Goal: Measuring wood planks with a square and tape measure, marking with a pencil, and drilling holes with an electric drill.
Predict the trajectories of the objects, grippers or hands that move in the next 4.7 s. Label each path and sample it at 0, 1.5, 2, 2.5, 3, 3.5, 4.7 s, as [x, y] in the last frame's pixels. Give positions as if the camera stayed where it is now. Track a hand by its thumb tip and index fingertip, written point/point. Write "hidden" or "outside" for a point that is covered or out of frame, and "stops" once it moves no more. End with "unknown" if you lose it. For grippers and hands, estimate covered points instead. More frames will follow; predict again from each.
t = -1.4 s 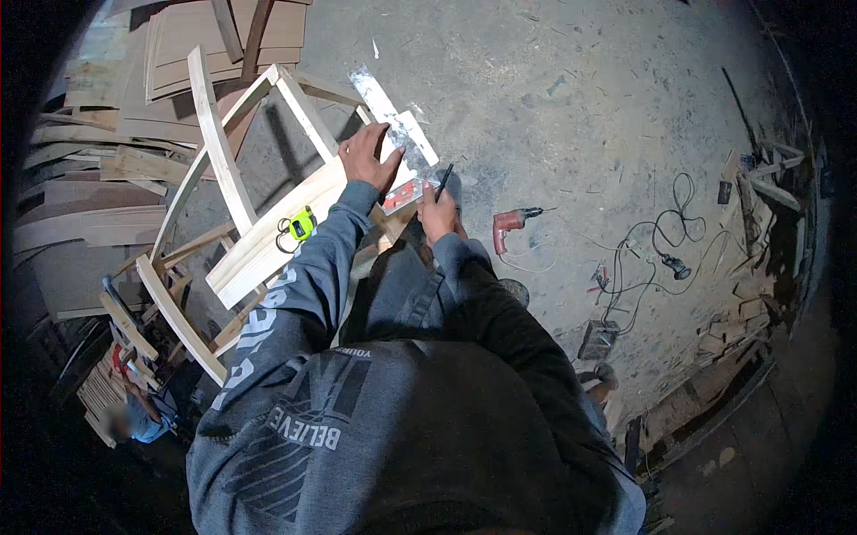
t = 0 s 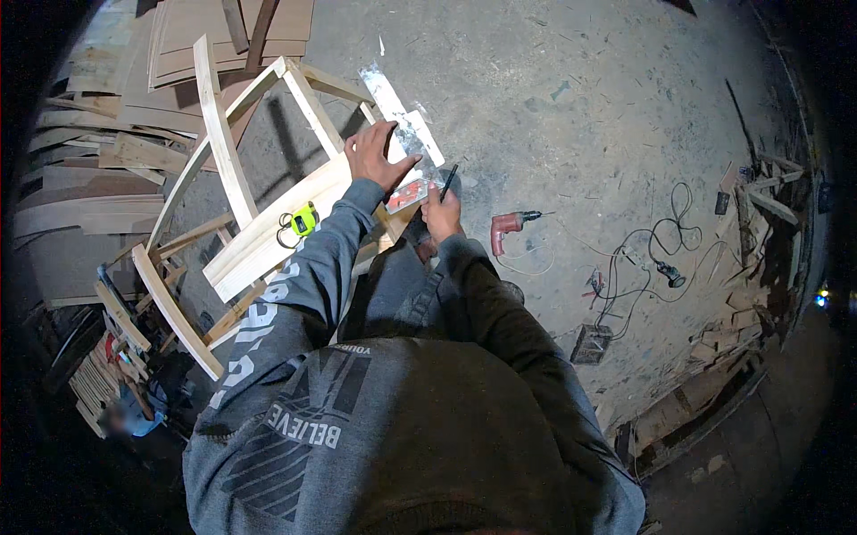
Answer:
metal try square with red handle: [402, 136] [406, 134] [405, 128] [405, 128] [406, 131] [385, 142] [383, 145]
black marking pencil: [447, 182] [475, 177] [439, 122] [448, 160] [461, 179] [428, 188] [429, 188]
left hand: [418, 158]/[394, 124] [418, 159]/[395, 124] [419, 160]/[401, 123] [419, 159]/[403, 123] [419, 159]/[403, 123] [393, 170]/[375, 136] [394, 172]/[373, 136]
right hand: [429, 183]/[426, 190] [456, 179]/[456, 192] [423, 119]/[426, 113] [440, 158]/[439, 151] [452, 183]/[453, 183] [418, 193]/[421, 197] [416, 193]/[419, 199]

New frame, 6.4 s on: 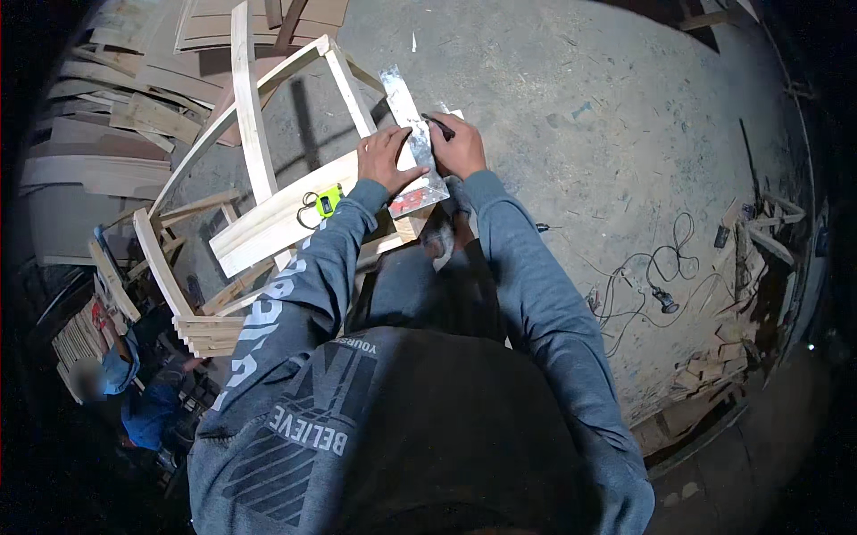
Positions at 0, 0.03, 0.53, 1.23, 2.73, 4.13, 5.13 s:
metal try square with red handle: [415, 135] [414, 136] [415, 135] [429, 136] [592, 277] [571, 262] [496, 153]
black marking pencil: [438, 126] [438, 128] [473, 237] [488, 178] hidden hidden [528, 188]
bundle of curved pale planks: [335, 191] [335, 191] [335, 191] [335, 191] [334, 192] [345, 202] [354, 216]
left hand: [424, 171]/[408, 130] [425, 171]/[408, 130] [425, 169]/[409, 129] [353, 202]/[334, 178] [357, 215]/[339, 183] [360, 187]/[363, 172] [408, 224]/[380, 177]
right hand: [436, 127]/[435, 118] [432, 127]/[430, 117] [470, 238]/[469, 232] [466, 179]/[474, 176] [587, 296]/[588, 301] [574, 287]/[576, 280] [516, 184]/[523, 170]

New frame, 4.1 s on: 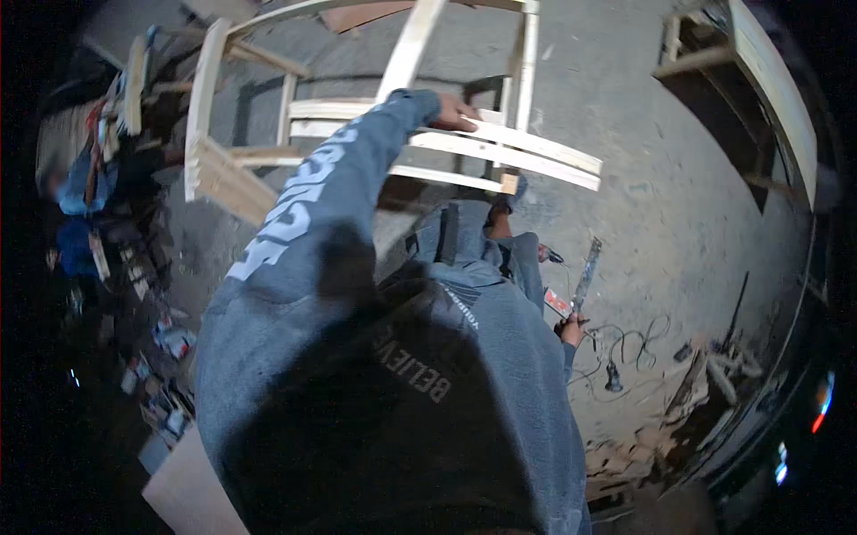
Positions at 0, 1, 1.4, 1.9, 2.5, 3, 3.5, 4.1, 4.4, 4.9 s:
metal try square with red handle: [581, 289] [582, 175] [581, 166] [582, 171] [562, 156] stops
black marking pencil: hidden [590, 213] [584, 213] [585, 217] [557, 217] stops
bundle of curved pale planks: [446, 135] [462, 147] [463, 149] [465, 151] [465, 153] [460, 148] [461, 148] [463, 150] [459, 148] [465, 153]
left hand: [474, 131]/[475, 123] [499, 181]/[506, 134] [499, 180]/[505, 137] [510, 185]/[515, 136] [564, 180]/[576, 155] [557, 176]/[567, 152] [557, 174]/[565, 149] [556, 175]/[566, 150] [549, 171]/[560, 147] [559, 185]/[565, 154]
right hand: [572, 311]/[575, 307] [585, 204]/[594, 198] [580, 204]/[588, 196] [579, 206]/[587, 199] [548, 207]/[550, 204] [554, 200]/[548, 199] [556, 201]/[548, 202] stops

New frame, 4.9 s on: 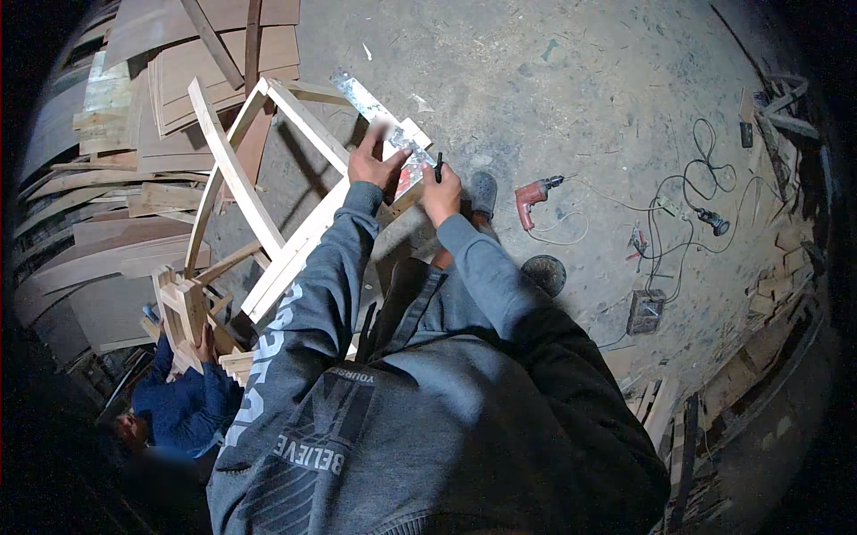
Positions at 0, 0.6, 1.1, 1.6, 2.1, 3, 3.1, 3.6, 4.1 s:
metal try square with red handle: [390, 127] [389, 124] [389, 125] [389, 127] [374, 142] stops
black marking pencil: [439, 167] [426, 132] [460, 169] [444, 162] [426, 177] [420, 181] [420, 181] [419, 181] [422, 154]
left hand: [407, 151]/[386, 127] [411, 151]/[389, 125] [410, 153]/[388, 127] [408, 151]/[385, 125] [392, 165]/[370, 140] [385, 170]/[363, 146] stops
right hand: [424, 164]/[429, 172] [424, 134]/[421, 125] [452, 169]/[452, 162] [428, 165]/[436, 170] [414, 179]/[418, 180] [407, 184]/[413, 186] [407, 183]/[412, 186] [407, 184]/[412, 188] [420, 149]/[423, 142]

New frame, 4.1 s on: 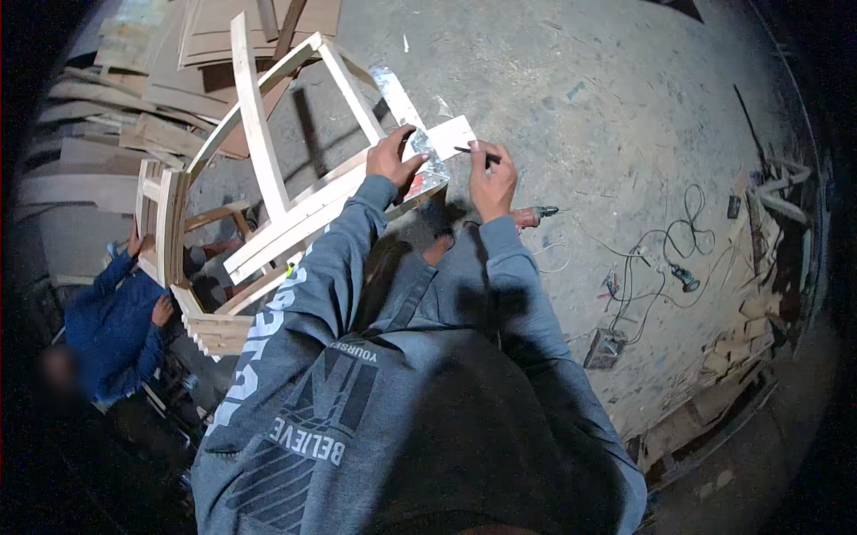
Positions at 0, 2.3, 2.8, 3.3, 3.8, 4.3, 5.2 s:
metal try square with red handle: [415, 130] [346, 258] [381, 220] [354, 234] [338, 248] [321, 257] [379, 261]
left hand: [425, 157]/[410, 130] [351, 271]/[345, 247] [386, 240]/[391, 224] [364, 247]/[362, 227] [352, 256]/[346, 238] [339, 258]/[331, 238] [370, 273]/[371, 261]

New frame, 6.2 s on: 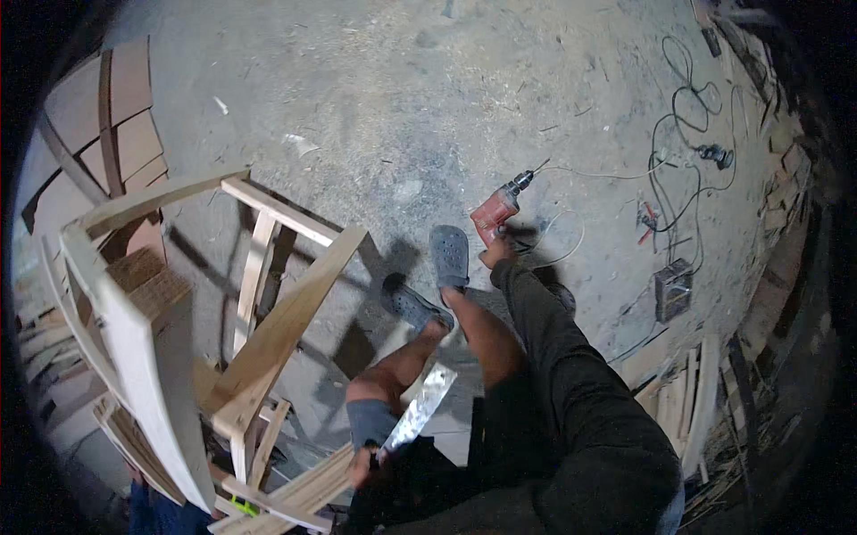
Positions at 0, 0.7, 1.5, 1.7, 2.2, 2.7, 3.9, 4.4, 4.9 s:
metal try square with red handle: [410, 423] [402, 432] [182, 451] [181, 435] [176, 456] stops
bundle of curved pale planks: [150, 358] [150, 358] [150, 358] [150, 358] [150, 358] [150, 358] [213, 419] stops
red electric drill: [497, 211] [505, 247] [601, 332] [615, 313] hidden hidden hidden hidden hidden
left hand: [390, 451]/[379, 454] [391, 456]/[385, 455] [196, 455]/[201, 454] [199, 447]/[200, 450] [112, 499]/[227, 448] unknown
right hand: [481, 255]/[496, 241] [493, 269]/[493, 249] [580, 333]/[588, 323] [611, 306]/[608, 316] unknown

